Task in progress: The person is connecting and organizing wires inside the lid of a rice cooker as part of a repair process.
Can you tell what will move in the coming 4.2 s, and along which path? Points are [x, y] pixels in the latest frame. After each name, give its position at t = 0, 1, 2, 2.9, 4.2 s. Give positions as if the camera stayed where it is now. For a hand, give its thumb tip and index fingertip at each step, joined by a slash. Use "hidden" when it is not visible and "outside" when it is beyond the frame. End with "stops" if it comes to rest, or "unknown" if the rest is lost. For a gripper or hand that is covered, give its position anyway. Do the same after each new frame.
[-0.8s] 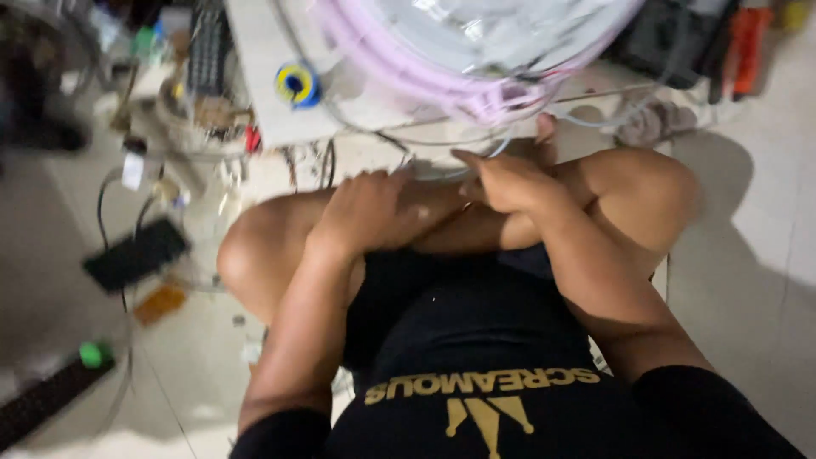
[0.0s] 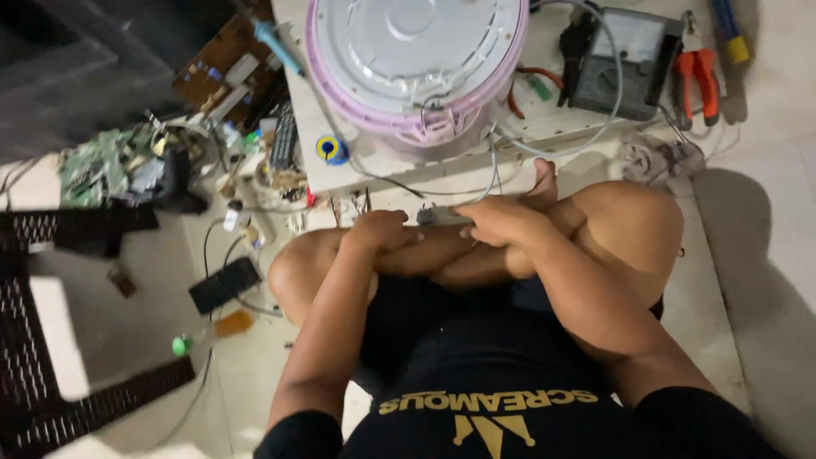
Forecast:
thin black rice cooker wires: [435, 105] [435, 105] [439, 119] [473, 110] [476, 112]
left hand: [414, 236]/[402, 225] [413, 107]/[422, 133] [380, 75]/[392, 79] [438, 114]/[440, 96] [441, 112]/[448, 98]
right hand: [463, 236]/[465, 224] [537, 158]/[541, 147] [453, 119]/[465, 118] [490, 108]/[496, 99] [481, 133]/[482, 115]

